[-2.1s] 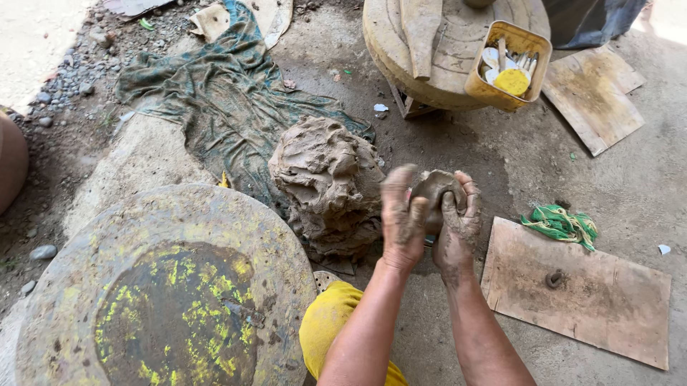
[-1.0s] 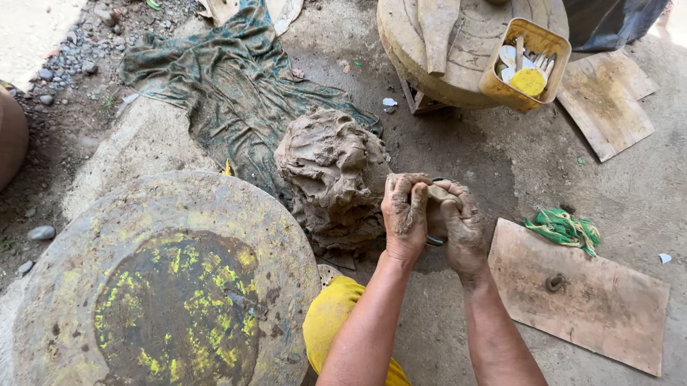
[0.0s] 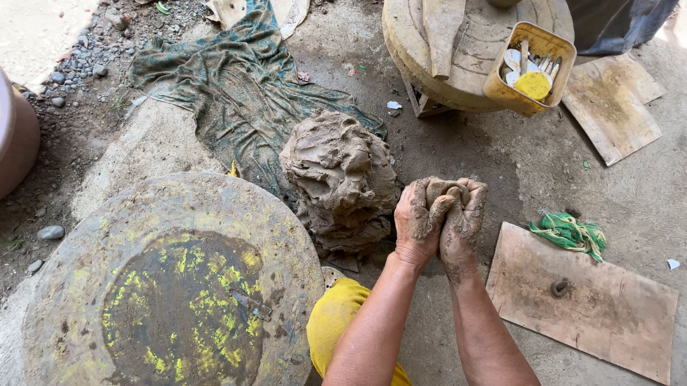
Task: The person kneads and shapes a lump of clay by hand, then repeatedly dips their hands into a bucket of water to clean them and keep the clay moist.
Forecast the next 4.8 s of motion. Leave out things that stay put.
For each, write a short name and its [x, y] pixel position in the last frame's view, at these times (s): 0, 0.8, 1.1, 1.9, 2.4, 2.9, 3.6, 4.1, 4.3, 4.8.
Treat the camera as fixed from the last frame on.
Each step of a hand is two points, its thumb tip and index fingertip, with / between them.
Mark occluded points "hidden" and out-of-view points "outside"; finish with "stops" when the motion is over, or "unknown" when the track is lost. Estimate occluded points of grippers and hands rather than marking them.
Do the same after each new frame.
hand-sized lump of gray-brown clay: [441, 199] [431, 205] [428, 212] [428, 208] [436, 203] [436, 210] [443, 198] [432, 210] [454, 202] [436, 218]
left hand: [455, 195]/[442, 182] [415, 185]/[423, 180] [410, 187]/[415, 203] [416, 185]/[424, 190] [437, 198]/[436, 176] [425, 185]/[423, 199] [437, 193]/[425, 187] [429, 193]/[426, 196] [451, 197]/[442, 182] [443, 198]/[428, 197]
right hand: [458, 191]/[454, 189] [442, 204]/[440, 185] [435, 203]/[433, 190] [438, 209]/[443, 185] [444, 207]/[436, 185] [434, 208]/[435, 196] [476, 198]/[446, 184] [491, 209]/[472, 177] [456, 203]/[467, 184] [433, 214]/[431, 214]

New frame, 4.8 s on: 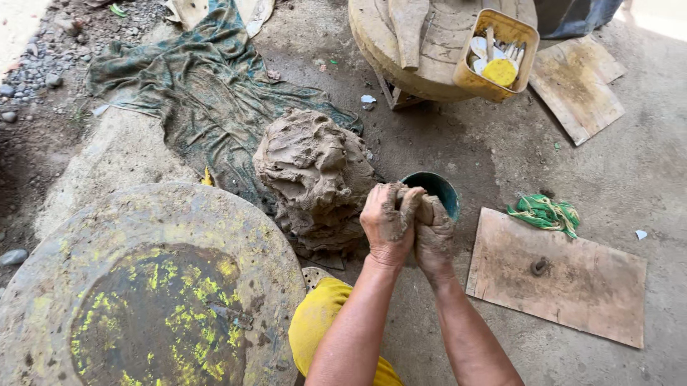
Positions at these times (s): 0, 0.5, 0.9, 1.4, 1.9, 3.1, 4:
hand-sized lump of gray-brown clay: [414, 210] [409, 202] [421, 209] [417, 195] [423, 209] [408, 200] [416, 207]
left hand: [419, 190]/[404, 190] [380, 181]/[398, 181] [426, 198]/[409, 189] [365, 189]/[404, 176] [394, 196]/[390, 165] [417, 201]/[420, 184] [423, 196]/[399, 179]
right hand: [412, 206]/[409, 206] [431, 214]/[430, 186] [426, 201]/[424, 191] [399, 224]/[440, 171] [426, 212]/[438, 193] [409, 197]/[443, 143] [411, 215]/[412, 190]

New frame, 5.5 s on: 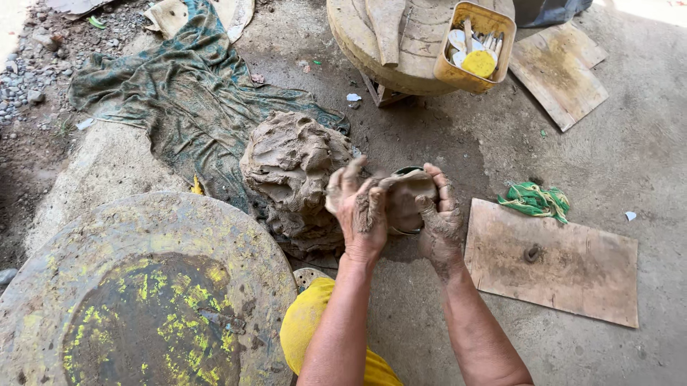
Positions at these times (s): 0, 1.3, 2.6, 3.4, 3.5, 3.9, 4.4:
hand-sized lump of gray-brown clay: [406, 199] [396, 206] [416, 189] [414, 190] [409, 189] [412, 190] [430, 179]
left hand: [383, 186]/[381, 182] [378, 178]/[382, 185] [399, 181]/[369, 152] [412, 186]/[356, 152] [427, 198]/[385, 160] [412, 201]/[401, 181] [419, 193]/[398, 164]
right hand: [421, 200]/[430, 167] [406, 220]/[424, 167] [462, 187]/[429, 168] [424, 208]/[431, 182] [417, 215]/[418, 182] [425, 211]/[422, 183] [444, 197]/[446, 168]

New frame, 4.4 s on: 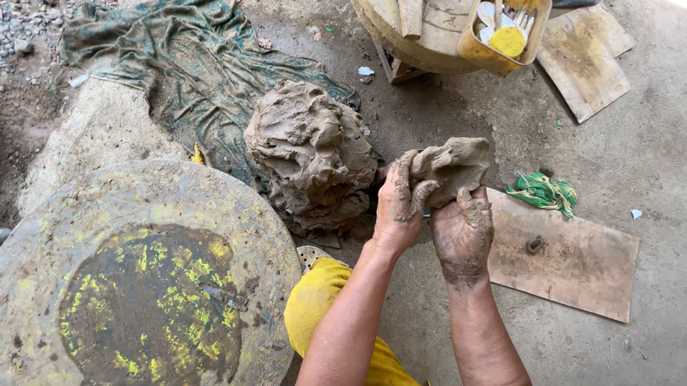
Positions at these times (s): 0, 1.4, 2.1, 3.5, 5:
small teal water bucket with pink handle: [423, 186] [423, 186] [423, 186] [418, 267] [416, 270]
left hand: [434, 183]/[414, 151] [175, 227]/[168, 219] [173, 241]/[166, 234] [486, 246]/[478, 223] [439, 280]/[433, 283]
right hand: [463, 190]/[466, 159] [344, 82]/[346, 70] [297, 133]/[299, 106] [408, 298]/[407, 297] [427, 261]/[429, 267]

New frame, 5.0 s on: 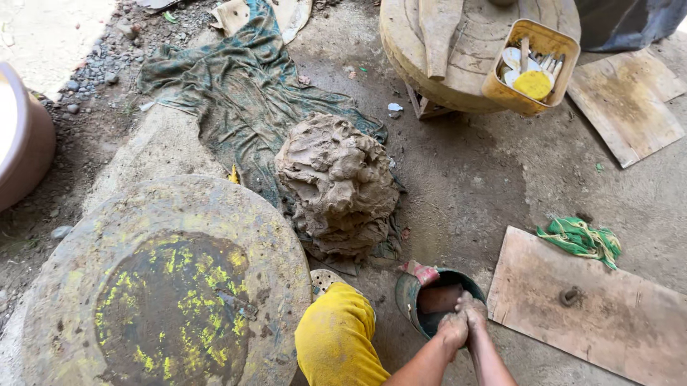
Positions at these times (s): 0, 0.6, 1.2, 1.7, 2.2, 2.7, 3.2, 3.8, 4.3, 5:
left hand: [462, 310]/[457, 313] [461, 298]/[461, 308] [456, 297]/[456, 308] [456, 295]/[454, 305] [457, 294]/[458, 303] [460, 301]/[446, 279] [455, 318]/[461, 283] [469, 335]/[471, 305] [472, 346]/[480, 322] [448, 296]/[436, 288]
right hand: [450, 289]/[452, 296] [453, 336]/[459, 298] [450, 333]/[445, 302] [450, 337]/[437, 314] [454, 321]/[438, 315] [452, 290]/[447, 292] [453, 286]/[446, 288] [457, 298]/[451, 306] [452, 298]/[453, 305] [427, 284]/[419, 290]

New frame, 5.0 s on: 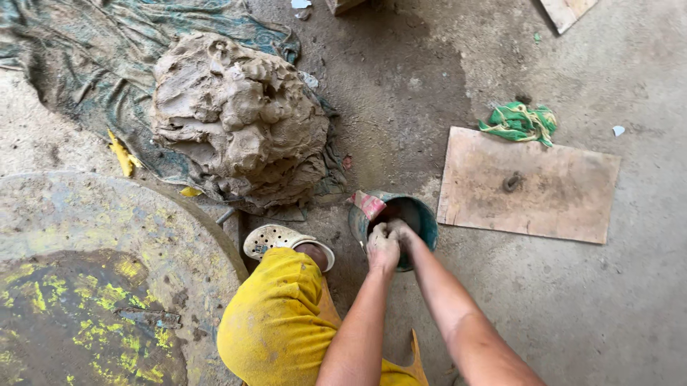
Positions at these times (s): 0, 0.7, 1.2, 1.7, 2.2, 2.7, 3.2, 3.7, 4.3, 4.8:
left hand: [395, 230]/[384, 223] [410, 226]/[403, 230] [387, 226]/[375, 227] [416, 243]/[412, 240] [401, 228]/[405, 233] [399, 237]/[401, 228] [395, 217]/[396, 215] [415, 235]/[415, 239] [409, 256]/[415, 251] [395, 265]/[393, 261]
right hand: [376, 219]/[369, 226] [390, 231]/[391, 226] [376, 212]/[378, 208] [389, 258]/[385, 236] [387, 253]/[385, 233] [380, 214]/[381, 213] [398, 210]/[392, 210] [393, 207]/[391, 207] [398, 208]/[397, 207] [396, 211]/[395, 211]

